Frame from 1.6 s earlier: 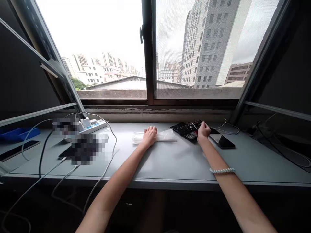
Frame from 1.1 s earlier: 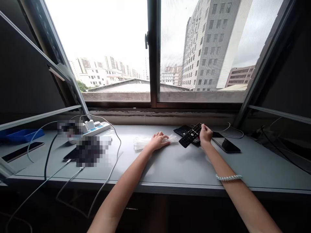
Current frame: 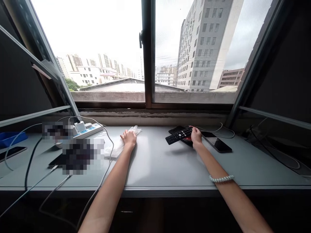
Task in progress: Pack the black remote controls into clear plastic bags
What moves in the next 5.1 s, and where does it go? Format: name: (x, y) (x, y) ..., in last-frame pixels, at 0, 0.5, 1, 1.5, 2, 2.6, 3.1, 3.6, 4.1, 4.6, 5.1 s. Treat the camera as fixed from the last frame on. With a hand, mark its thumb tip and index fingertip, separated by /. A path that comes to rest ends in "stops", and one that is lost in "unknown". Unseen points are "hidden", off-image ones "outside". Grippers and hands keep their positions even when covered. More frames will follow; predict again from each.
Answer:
black remote control: (180, 135) (180, 133) (179, 131) (180, 130) (175, 128) (173, 125) (175, 124) (182, 125) (184, 131) (184, 132) (176, 134)
clear plastic bag: hidden (125, 134) (147, 133) (149, 140) (145, 137) (147, 137) (149, 140) (147, 137) (149, 137) (150, 139) (143, 140)
left hand: (134, 133)/(134, 134) (131, 129)/(132, 128) (150, 136)/(154, 136) (154, 143)/(157, 144) (159, 135)/(159, 137) (163, 138)/(161, 139) (163, 140)/(164, 138) (160, 136)/(161, 137) (166, 137)/(163, 135) (169, 141)/(167, 134) (165, 143)/(160, 140)
right hand: (192, 128)/(188, 126) (194, 125)/(190, 126) (186, 126)/(191, 125) (183, 126)/(188, 127) (176, 132)/(181, 134) (182, 132)/(174, 136) (179, 128)/(176, 126) (193, 124)/(193, 120) (196, 125)/(192, 123) (200, 125)/(194, 123) (185, 127)/(182, 129)

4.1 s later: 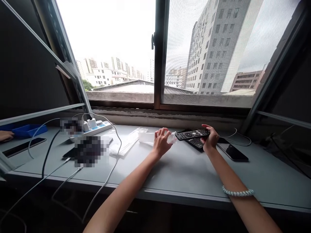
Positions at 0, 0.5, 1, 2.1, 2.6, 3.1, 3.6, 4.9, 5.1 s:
black remote control: (193, 134) (195, 135) (187, 137) (173, 142) (176, 133) (170, 136) (161, 142) (165, 140) (166, 139)
clear plastic bag: (156, 137) (158, 139) (152, 140) (155, 144) (161, 135) (165, 137) (161, 142) (167, 140) (168, 138)
left hand: (174, 138)/(171, 136) (177, 142)/(175, 135) (173, 144)/(167, 141) (180, 147)/(175, 137) (165, 139)/(164, 133) (170, 141)/(169, 135) (175, 146)/(173, 138) (174, 143)/(172, 134) (173, 143)/(172, 137)
right hand: (208, 128)/(202, 125) (212, 128)/(206, 126) (195, 129)/(191, 131) (180, 139)/(174, 132) (193, 127)/(182, 125) (187, 130)/(181, 126) (178, 138)/(175, 135) (182, 136)/(180, 130) (183, 136)/(182, 128)

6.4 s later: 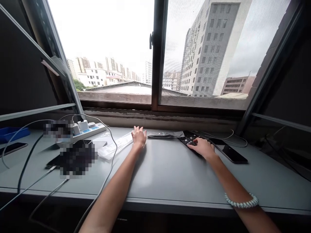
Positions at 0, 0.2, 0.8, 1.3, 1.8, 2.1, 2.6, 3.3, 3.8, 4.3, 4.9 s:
black remote control: (191, 144) (189, 145) (191, 131) (190, 131) (188, 132) (186, 133) (185, 134) (182, 135) (185, 131) (182, 131) (180, 132)
clear plastic bag: hidden hidden hidden hidden hidden hidden (123, 143) (125, 141) (152, 140) (153, 132) (140, 139)
left hand: (146, 131)/(144, 128) (159, 138)/(160, 133) (165, 142)/(163, 136) (163, 139)/(161, 133) (161, 139)/(160, 133) (143, 134)/(138, 130) (136, 135)/(135, 136) (136, 130)/(136, 133) (165, 143)/(168, 142) (162, 136)/(170, 133) (156, 141)/(159, 142)
right hand: (189, 145)/(194, 142) (185, 147)/(190, 142) (188, 132)/(192, 129) (189, 130)/(190, 130) (186, 131)/(187, 132) (185, 132)/(185, 133) (183, 132)/(183, 134) (180, 135)/(181, 135) (182, 135)/(185, 131) (183, 135)/(184, 129) (184, 137)/(182, 129)

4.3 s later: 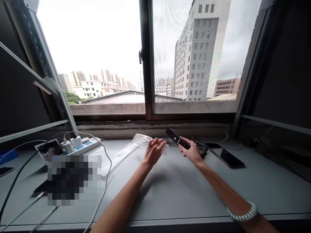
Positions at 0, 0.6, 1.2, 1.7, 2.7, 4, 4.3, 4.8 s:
black remote control: (178, 140) (175, 142) (177, 139) (180, 144) (160, 156) (161, 153) (160, 154) (161, 157)
clear plastic bag: (150, 143) (137, 151) (140, 152) (142, 151) (148, 157) (164, 152) (164, 153) (163, 156)
left hand: (159, 147)/(166, 143) (154, 152)/(157, 152) (156, 150)/(158, 145) (163, 151)/(163, 146) (176, 157)/(170, 148) (171, 158)/(170, 144) (172, 157)/(171, 144) (170, 154)/(166, 143)
right hand: (179, 145)/(180, 137) (180, 146)/(177, 138) (183, 139)/(188, 132) (189, 138)/(190, 136) (174, 148)/(167, 145) (178, 150)/(176, 145) (176, 152)/(173, 147) (179, 151)/(178, 144)

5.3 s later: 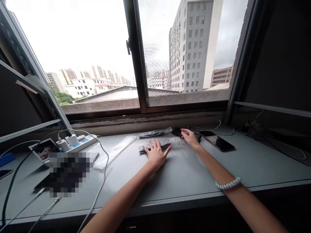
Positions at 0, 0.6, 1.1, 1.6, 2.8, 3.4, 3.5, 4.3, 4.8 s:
black remote control: (155, 147) (151, 142) stops
black remote control: (188, 135) (188, 135) (188, 135) (185, 136) (184, 140) (183, 130) (182, 130) (175, 130) (170, 128)
clear plastic bag: (158, 146) (152, 142) stops
clear plastic bag: hidden hidden hidden (120, 151) (134, 142) (144, 151) (144, 151) (149, 151) (141, 148)
left hand: (170, 146)/(159, 141) (163, 140)/(155, 135) (154, 136)/(147, 133) (133, 142)/(130, 142) (147, 131)/(148, 133) (162, 152)/(161, 147) (162, 152)/(162, 150) (164, 149)/(166, 150) (153, 144)/(157, 142)
right hand: (182, 133)/(180, 130) (173, 147)/(168, 144) (174, 146)/(169, 144) (187, 139)/(185, 136) (182, 142)/(184, 140) (184, 134)/(185, 128) (185, 133)/(185, 126) (184, 133)/(175, 128) (183, 130)/(170, 130)

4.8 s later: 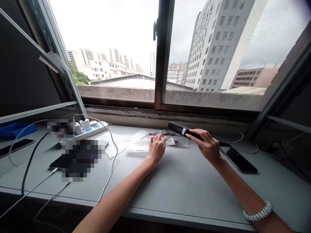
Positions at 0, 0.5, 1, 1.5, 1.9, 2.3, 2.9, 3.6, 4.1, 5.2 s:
black remote control: (186, 132) (193, 131) (193, 142) (186, 145) (183, 145) (186, 143) (172, 150) (175, 148) (173, 146) (171, 143)
clear plastic bag: (150, 146) (145, 147) (151, 150) (147, 156) (145, 153) (147, 151) (148, 151) (169, 148) (172, 146) (175, 142)
left hand: (163, 144)/(167, 142) (163, 143)/(164, 139) (169, 147)/(171, 142) (173, 155)/(169, 155) (173, 154)/(168, 152) (173, 151)/(170, 148) (172, 152)/(170, 147) (175, 156)/(174, 141) (170, 152)/(174, 137) (170, 149)/(169, 142)
right hand: (201, 138)/(187, 135) (200, 134)/(204, 127) (205, 135)/(205, 134) (202, 134)/(195, 136) (198, 137)/(190, 137) (202, 135)/(194, 133) (190, 146)/(183, 140) (189, 141)/(187, 136) (192, 144)/(187, 138) (198, 135)/(190, 140)

